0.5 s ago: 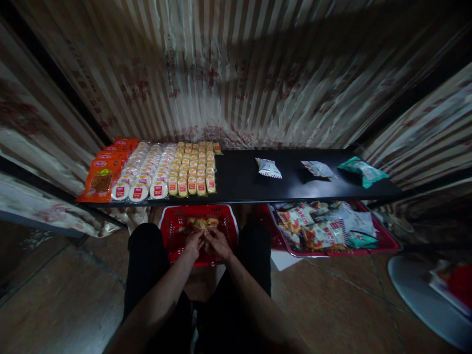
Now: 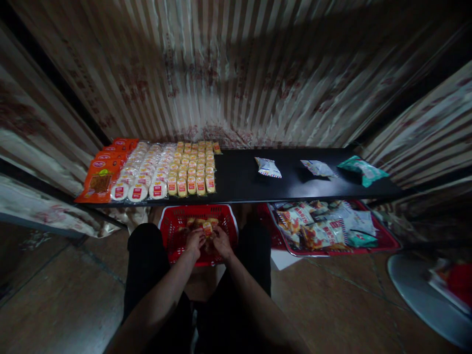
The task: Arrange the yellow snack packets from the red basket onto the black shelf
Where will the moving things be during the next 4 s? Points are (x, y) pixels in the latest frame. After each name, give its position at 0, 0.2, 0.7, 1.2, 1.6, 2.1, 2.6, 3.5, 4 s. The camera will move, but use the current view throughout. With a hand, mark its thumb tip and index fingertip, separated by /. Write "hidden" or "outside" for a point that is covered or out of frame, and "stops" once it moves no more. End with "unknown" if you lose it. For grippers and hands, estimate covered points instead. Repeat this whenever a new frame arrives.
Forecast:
yellow snack packet with red label: (207, 230) (209, 230) (213, 226) (217, 221) (223, 215) (230, 206) (232, 192) (230, 178) (228, 171)
left hand: (203, 233)/(203, 229) (204, 233)/(204, 229) (210, 230)/(210, 227) (213, 226)/(213, 223) (219, 220)/(219, 218) (225, 210)/(226, 209) (227, 200)/(230, 197) (228, 188)/(233, 186) (228, 180)/(233, 178)

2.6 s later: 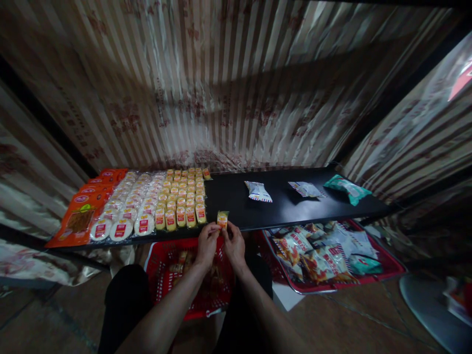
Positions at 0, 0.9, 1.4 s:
yellow snack packet with red label: (222, 222) (219, 206) (217, 198)
left hand: (218, 231)/(220, 228) (218, 218)/(223, 215) (218, 208)/(222, 206)
right hand: (225, 229)/(224, 222) (223, 211)/(222, 206) (221, 203)/(220, 199)

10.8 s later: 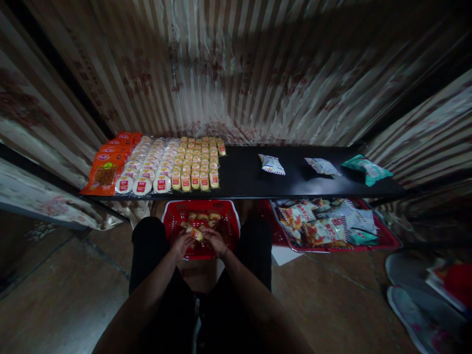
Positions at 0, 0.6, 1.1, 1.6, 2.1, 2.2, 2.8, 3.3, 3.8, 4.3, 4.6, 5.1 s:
yellow snack packet with red label: (195, 234) (196, 233) (195, 236) (194, 235) (193, 234) (193, 234) (198, 232) (205, 227) (211, 223) (220, 213) (228, 206) (235, 185)
left hand: (192, 234)/(190, 230) (194, 233)/(191, 232) (196, 234)/(194, 232) (197, 234)/(196, 233) (194, 236)/(194, 231) (194, 236)/(194, 231) (197, 232)/(195, 231) (201, 229)/(201, 227) (208, 226)/(209, 223) (217, 219)/(217, 214) (223, 214)/(225, 206) (232, 194)/(233, 186)

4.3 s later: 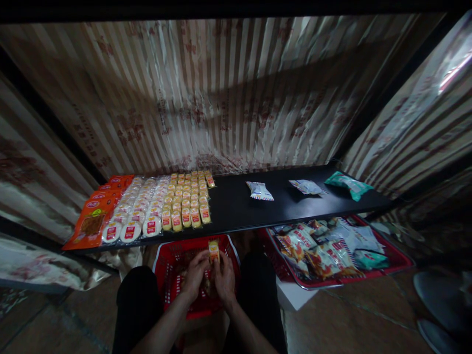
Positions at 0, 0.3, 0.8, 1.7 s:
yellow snack packet with red label: (214, 252) (220, 242) (225, 218) (221, 201)
left hand: (210, 260)/(210, 253) (215, 253)/(217, 243) (222, 228)/(223, 220) (222, 208)/(226, 205)
right hand: (217, 258)/(217, 252) (223, 249)/(223, 242) (228, 225)/(228, 220) (225, 207)/(224, 202)

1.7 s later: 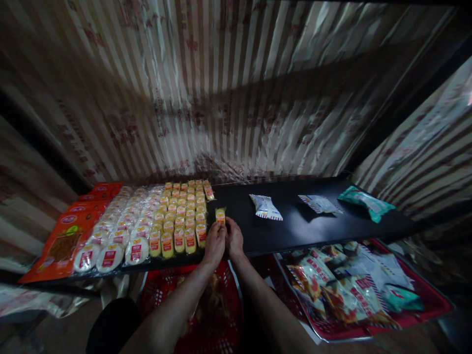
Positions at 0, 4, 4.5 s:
yellow snack packet with red label: (221, 218) (210, 201) (210, 201)

